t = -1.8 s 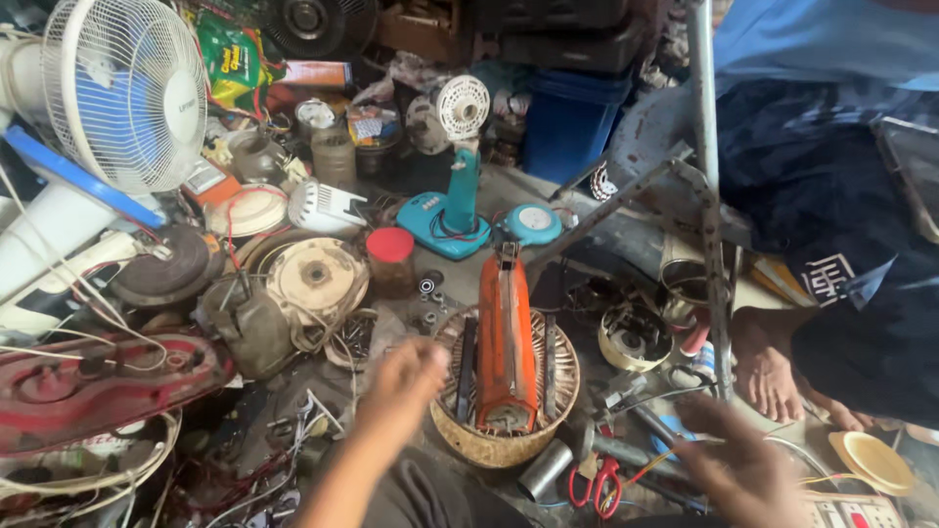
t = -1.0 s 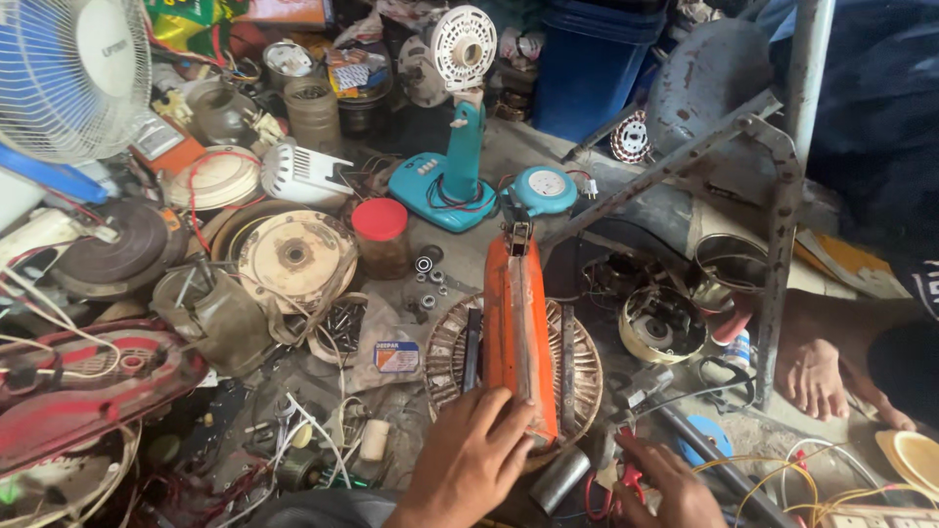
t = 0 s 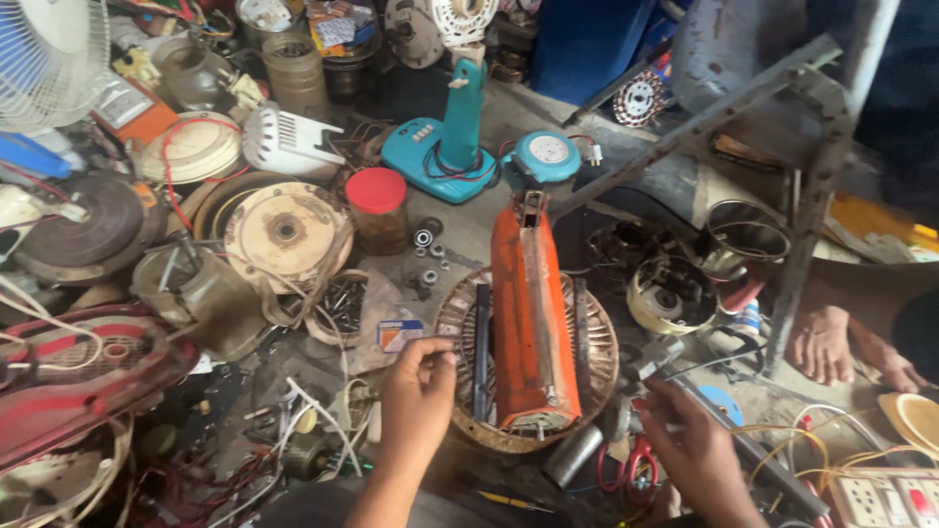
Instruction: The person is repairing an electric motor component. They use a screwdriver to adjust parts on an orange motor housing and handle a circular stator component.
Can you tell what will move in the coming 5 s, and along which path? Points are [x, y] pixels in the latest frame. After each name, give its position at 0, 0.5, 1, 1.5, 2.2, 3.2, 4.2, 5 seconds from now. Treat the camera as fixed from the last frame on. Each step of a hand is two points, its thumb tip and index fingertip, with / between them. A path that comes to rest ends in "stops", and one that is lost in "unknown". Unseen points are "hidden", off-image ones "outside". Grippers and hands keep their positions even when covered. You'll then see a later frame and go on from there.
orange metal housing: [534, 320] [544, 319] [548, 320] [558, 314] [541, 317] [538, 322] [522, 313] [521, 336]
round ribbed plastic grille: [525, 352] [525, 352] [525, 352] [525, 352] [525, 352] [525, 352] [525, 352] [509, 365]
flat grey metal strip: [581, 345] [595, 356] [591, 353] [595, 303] [549, 314] [539, 316] [521, 311] [580, 349]
flat black bar: [481, 352] [481, 352] [481, 352] [481, 352] hidden hidden hidden [459, 357]
left hand: [449, 358]/[447, 350] [501, 385]/[504, 373] [504, 370]/[502, 360] [532, 326]/[542, 304] [551, 279]/[546, 247] [546, 280]/[536, 246] [505, 282]/[490, 250] [435, 371]/[434, 375]
right hand: [642, 419]/[650, 386] [590, 401]/[616, 366] [600, 407]/[614, 389] [616, 369]/[605, 368] [576, 373]/[566, 353] [578, 375]/[563, 351] [618, 274]/[619, 265] [595, 314]/[583, 335]

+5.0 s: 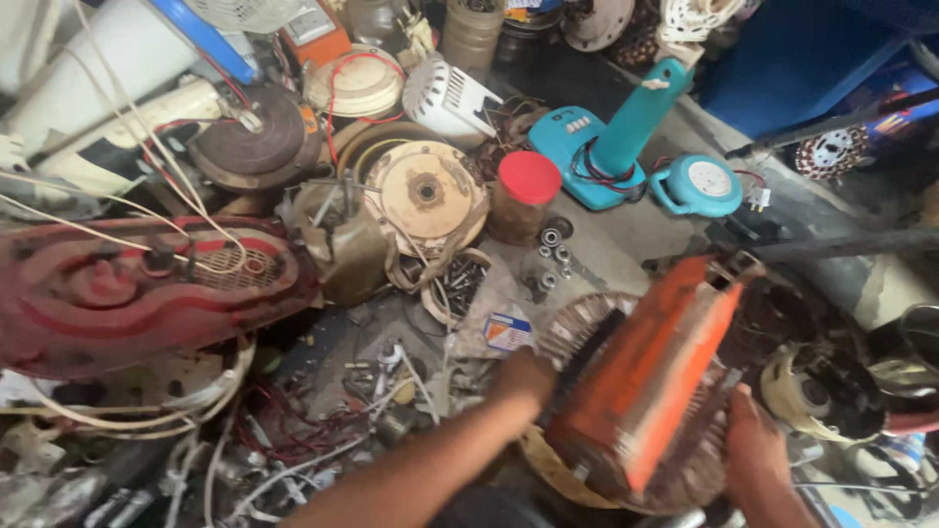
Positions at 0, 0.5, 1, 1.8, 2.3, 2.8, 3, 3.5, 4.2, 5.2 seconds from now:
orange metal housing: [651, 374] [718, 400] [719, 414] [681, 382] [667, 398] [781, 407] [886, 446] [916, 419] [723, 379] [701, 380]
round ribbed plastic grille: [638, 399] [668, 407] [674, 425] [641, 395] [634, 410] [704, 399] [813, 371] [832, 430] [676, 394] [660, 393]
flat black bar: [582, 367] [629, 395] [623, 416] [587, 377] [581, 396] [659, 397] [800, 401] [822, 450] [630, 357] [609, 364]
small plastic bag with blue and orange label: [499, 323] [499, 323] [520, 266] [512, 280] stops
left hand: [551, 368]/[543, 371] [459, 345]/[472, 334] [502, 317]/[512, 308] [580, 333]/[558, 326] [563, 359]/[559, 340] [620, 335]/[615, 318] [799, 295]/[766, 320] [767, 351]/[766, 379] [589, 309]/[609, 309] [479, 368]/[455, 361]
right hand: [743, 388]/[716, 401] [745, 410]/[737, 398] [767, 444]/[780, 409] [755, 384]/[736, 409] [738, 404]/[736, 415] [768, 425]/[755, 423] [783, 428]/[772, 425] [811, 436]/[802, 429] [774, 418]/[770, 407] [769, 383]/[748, 411]

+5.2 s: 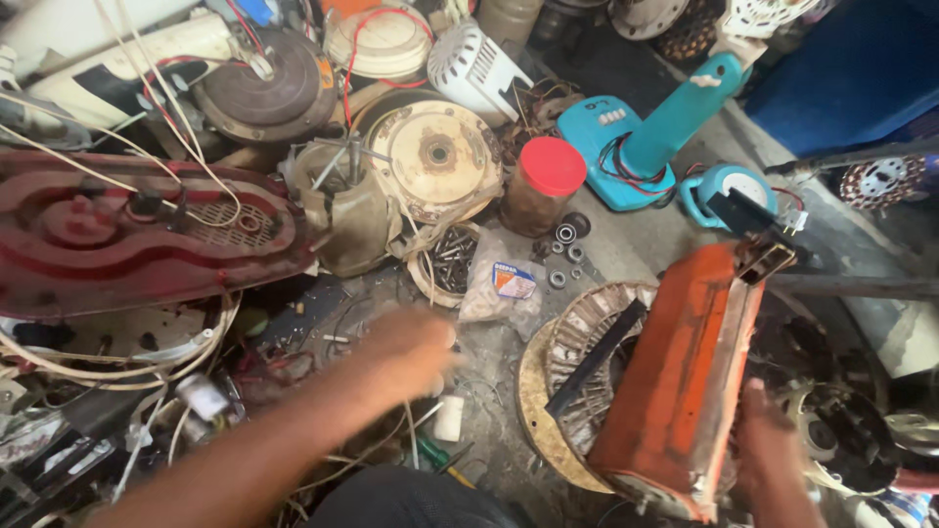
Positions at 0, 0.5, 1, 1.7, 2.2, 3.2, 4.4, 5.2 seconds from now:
orange metal housing: [687, 374] [606, 357] [612, 350] [627, 365] [636, 351] stops
round ribbed plastic grille: [646, 389] [575, 372] [586, 372] [593, 378] stops
flat grey metal strip: hidden [632, 413] [615, 419] [631, 436] [631, 436] [625, 422] [652, 349] [653, 345]
flat black bar: [596, 359] [541, 308] [555, 306] [550, 316] stops
left hand: [461, 370]/[436, 361] [491, 325]/[487, 346] [504, 324]/[480, 339] [564, 459]/[495, 372] [556, 443]/[501, 346] [566, 474]/[557, 449] [585, 410]/[591, 379] [597, 402]/[601, 376]
right hand: [756, 382]/[732, 409] [684, 398]/[659, 397] [681, 408]/[674, 407] [714, 348]/[718, 311] [707, 368]/[730, 319] [666, 412]/[673, 390] [693, 323]/[702, 299] [686, 329]/[698, 302]

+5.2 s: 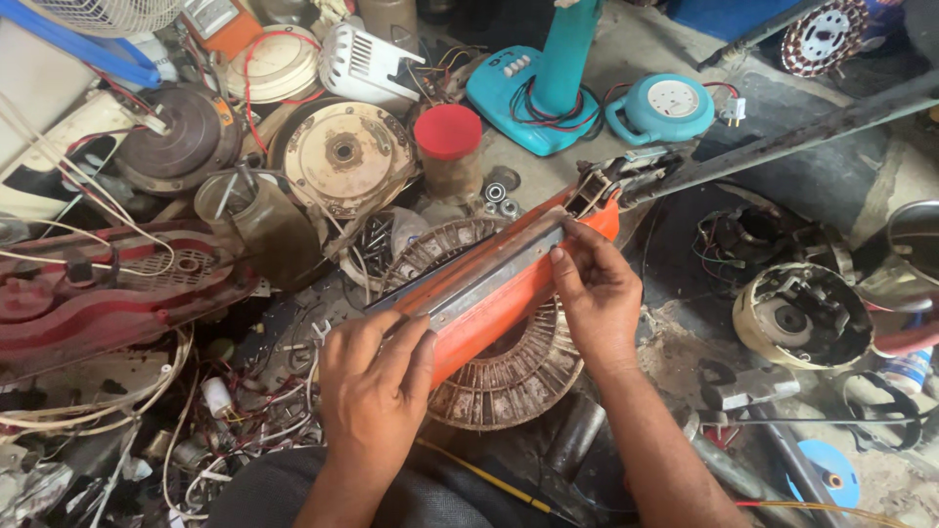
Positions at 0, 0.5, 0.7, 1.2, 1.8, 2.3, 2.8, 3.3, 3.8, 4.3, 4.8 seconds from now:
flat grey metal strip: [493, 277] [504, 282] [505, 279] [513, 277] [511, 281] [517, 305] [509, 356] [503, 352] [511, 360] [442, 339] [436, 336]
left hand: [430, 341]/[420, 316] [440, 346]/[438, 317] [436, 342]/[434, 316] [431, 342]/[431, 318] [432, 340]/[422, 322] [445, 366]/[431, 356] [448, 322]/[429, 305] [444, 318]/[428, 288] [405, 304]/[411, 290] [412, 315]/[404, 308] [413, 311]/[405, 313]
right hand: [556, 255]/[565, 225] [563, 252]/[571, 227] [561, 252]/[568, 227] [559, 252]/[566, 228] [556, 252]/[563, 231] [569, 251]/[568, 253] stops

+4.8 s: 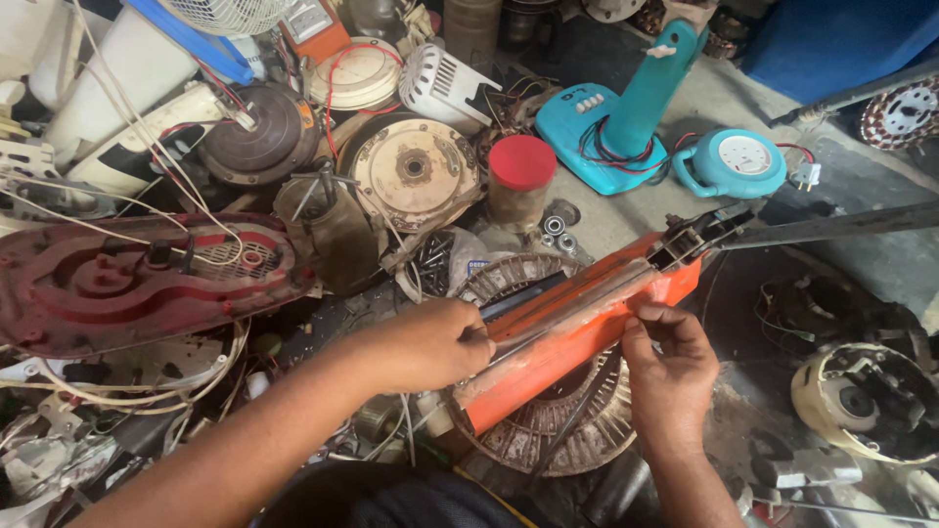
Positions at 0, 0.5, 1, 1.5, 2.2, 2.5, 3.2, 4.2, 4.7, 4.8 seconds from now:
flat grey metal strip: [575, 415] [606, 409] stops
left hand: [488, 351]/[475, 350] [518, 354]/[499, 332] [534, 358]/[553, 301] [531, 353]/[545, 295] [654, 265]/[627, 265] [658, 263]/[637, 264] [665, 261]/[651, 264] [656, 263]/[637, 263] [504, 343]/[506, 324] [512, 392]/[501, 363]
right hand: [635, 323]/[642, 314] [641, 327]/[648, 312] [641, 337]/[658, 280] [658, 294]/[671, 278] [673, 282]/[665, 294] [674, 284]/[664, 292] [699, 293]/[676, 297] [676, 284]/[670, 293] [559, 349]/[553, 305] [539, 353]/[532, 312]

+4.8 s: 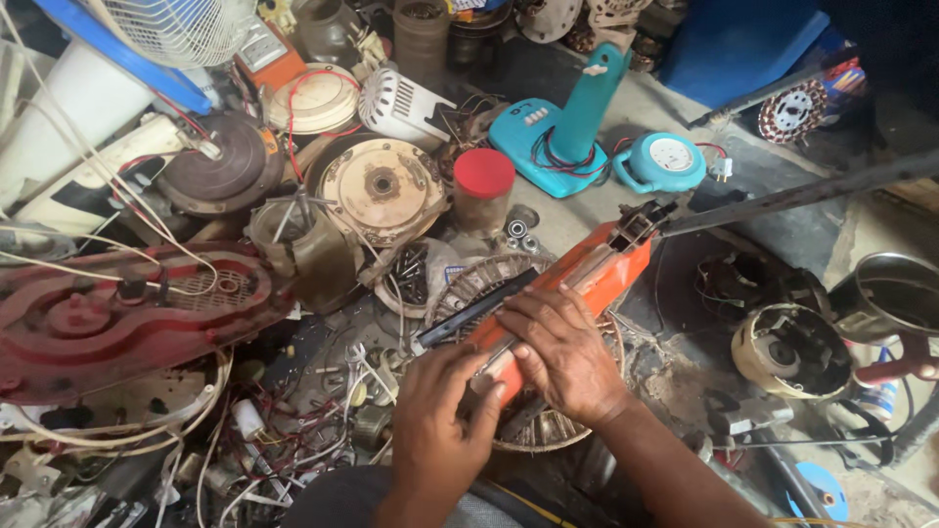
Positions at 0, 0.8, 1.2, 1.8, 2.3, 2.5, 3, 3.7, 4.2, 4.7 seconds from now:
flat grey metal strip: [584, 383] [584, 383] [584, 383] [550, 396] [586, 411] [595, 366] [589, 311] [639, 385] [624, 395] [645, 404]
left hand: [491, 385]/[478, 359] [478, 380]/[470, 353] [479, 385]/[471, 357] [506, 471]/[498, 456] [522, 465]/[512, 444] [522, 439]/[517, 407] [494, 375]/[483, 349] [442, 351]/[436, 336] [477, 362]/[457, 355] [461, 347]/[444, 357]
right hand: [512, 345]/[502, 308] [497, 358]/[487, 319] [569, 356]/[581, 316] [582, 369]/[616, 337] [647, 349]/[642, 348] [639, 307]/[636, 305] [626, 262]/[618, 261] [659, 278]/[645, 271] [634, 294]/[607, 291] [638, 294]/[613, 291]

